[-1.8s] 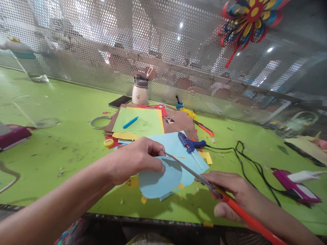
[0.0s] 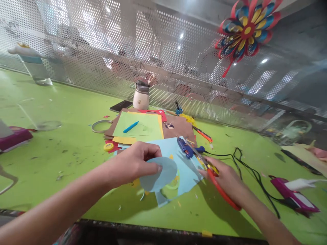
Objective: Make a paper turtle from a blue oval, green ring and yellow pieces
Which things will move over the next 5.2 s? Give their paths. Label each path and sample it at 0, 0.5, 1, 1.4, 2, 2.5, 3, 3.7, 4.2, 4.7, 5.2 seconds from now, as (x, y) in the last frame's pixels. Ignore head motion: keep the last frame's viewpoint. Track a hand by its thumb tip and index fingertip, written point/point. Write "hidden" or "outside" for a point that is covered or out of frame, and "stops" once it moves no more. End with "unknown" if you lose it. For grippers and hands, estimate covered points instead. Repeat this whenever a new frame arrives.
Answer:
blue paper oval with red back and yellow pieces: (158, 174) (155, 158) (163, 165) (173, 146) (180, 143) (181, 152) (185, 145) (173, 146) (172, 159) (173, 151) (174, 150)
left hand: (164, 172)/(157, 170) (161, 154)/(154, 153) (169, 161)/(165, 160) (148, 124)/(151, 131) (179, 144)/(173, 144) (182, 154)/(173, 153) (175, 151)/(176, 148) (174, 145)/(175, 149) (177, 151)/(177, 153) (172, 149)/(170, 154) (174, 153)/(173, 152)
right hand: (201, 171)/(200, 160) (210, 179)/(202, 168) (167, 159)/(171, 162) (180, 145)/(180, 150) (189, 146)/(187, 148) (190, 146)/(187, 145) (193, 155)/(189, 152) (176, 166)/(175, 154) (178, 154)/(176, 155) (180, 149)/(179, 150) (181, 148)/(180, 150)

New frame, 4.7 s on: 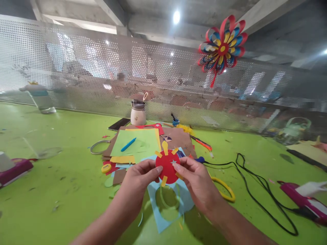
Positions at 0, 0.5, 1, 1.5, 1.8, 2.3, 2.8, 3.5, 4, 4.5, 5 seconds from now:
blue paper oval with red back and yellow pieces: (168, 167) (168, 167) (166, 166) (174, 156) (175, 157) (163, 168) (161, 168) (149, 153) (156, 162) (152, 159) (154, 160)
left hand: (166, 166)/(165, 171) (168, 170)/(167, 168) (160, 168)/(158, 175) (174, 168)/(172, 173) (175, 169)/(174, 175) (151, 148)/(150, 153) (163, 164)/(159, 167) (150, 154)/(147, 154) (158, 162)/(154, 163) (155, 159)/(154, 158) (156, 160)/(156, 157)
right hand: (174, 165)/(174, 165) (175, 164)/(175, 166) (175, 163)/(175, 162) (176, 162)/(174, 163) (177, 162)/(177, 165) (173, 166)/(174, 167) (169, 164)/(169, 169) (169, 169)/(174, 173) (171, 167)/(170, 173) (178, 181)/(182, 185) (174, 181)/(175, 183)

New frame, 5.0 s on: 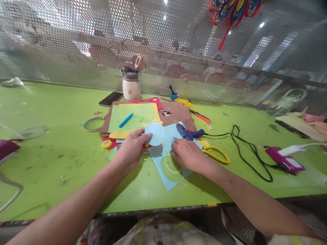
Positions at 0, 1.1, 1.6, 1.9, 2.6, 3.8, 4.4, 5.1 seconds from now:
blue paper oval with red back and yellow pieces: (154, 134) (156, 137) (157, 143) (162, 143) (160, 139) stops
green paper ring: (173, 163) (176, 160) (165, 144) (164, 146) (161, 145) (159, 139) stops
left hand: (157, 134)/(157, 131) (159, 138)/(156, 134) (160, 137)/(158, 140) (165, 139)/(162, 139) (162, 136)/(161, 135) (154, 131)/(157, 135) (161, 133)/(161, 136) (160, 134)/(161, 139)
right hand: (174, 152)/(175, 154) (185, 150)/(183, 154) (173, 139)/(170, 141) (172, 138)/(169, 142) (167, 143)/(171, 145) (165, 139)/(170, 143) stops

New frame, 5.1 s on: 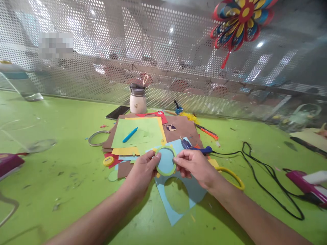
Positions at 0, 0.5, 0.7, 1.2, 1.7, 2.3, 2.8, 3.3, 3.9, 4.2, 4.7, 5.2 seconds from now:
blue paper oval with red back and yellow pieces: (166, 161) (166, 161) (167, 161) (167, 161) (165, 161) (168, 164) (169, 166) (171, 165) stops
green paper ring: (166, 161) (166, 161) (167, 161) (167, 161) (165, 161) (168, 164) (169, 166) (171, 165) stops
left hand: (166, 153)/(167, 158) (169, 155)/(169, 158) (169, 154)/(170, 158) (170, 154)/(169, 158) (168, 154)/(167, 157) (171, 155)/(171, 157) (172, 154)/(174, 157) (168, 155)/(168, 163) (171, 155)/(166, 163) stops

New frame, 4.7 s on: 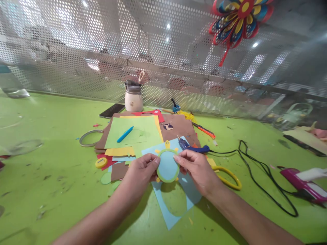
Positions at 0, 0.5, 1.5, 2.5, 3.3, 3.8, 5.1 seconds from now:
blue paper oval with red back and yellow pieces: (168, 166) (168, 166) (167, 166) (166, 164) (165, 161) (167, 177) (159, 156)
green paper ring: (168, 166) (168, 166) (167, 166) (166, 164) (166, 161) (167, 177) (159, 156)
blue hot glue gun: (190, 148) (190, 148) (190, 148) (190, 148) (190, 148) (190, 151) (221, 124)
left hand: (170, 159)/(165, 167) (167, 158)/(163, 167) (167, 158)/(161, 167) (163, 157)/(159, 163) (162, 155)/(159, 162) (158, 162)/(155, 168) (155, 148)/(151, 157)
right hand: (173, 157)/(177, 163) (173, 156)/(177, 162) (174, 155)/(177, 162) (174, 160)/(177, 166) (195, 149)/(195, 150) (204, 154)/(195, 151) (214, 132)/(212, 126)

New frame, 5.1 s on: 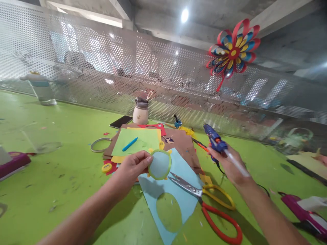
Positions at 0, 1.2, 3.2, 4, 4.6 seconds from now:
blue paper oval with red back and yellow pieces: (159, 165) (138, 149) (163, 165) stops
green paper ring: (159, 165) (143, 151) (161, 167) stops
blue hot glue gun: (217, 142) (218, 170) (208, 196) (203, 197) (204, 196)
left hand: (156, 157)/(152, 165) (129, 160)/(134, 156) (151, 171)/(155, 172) (149, 173)/(152, 172) (151, 174)/(153, 172)
right hand: (210, 149)/(208, 142) (212, 180)/(205, 174) (197, 197)/(194, 181) (184, 210)/(182, 186) (189, 209)/(185, 186)

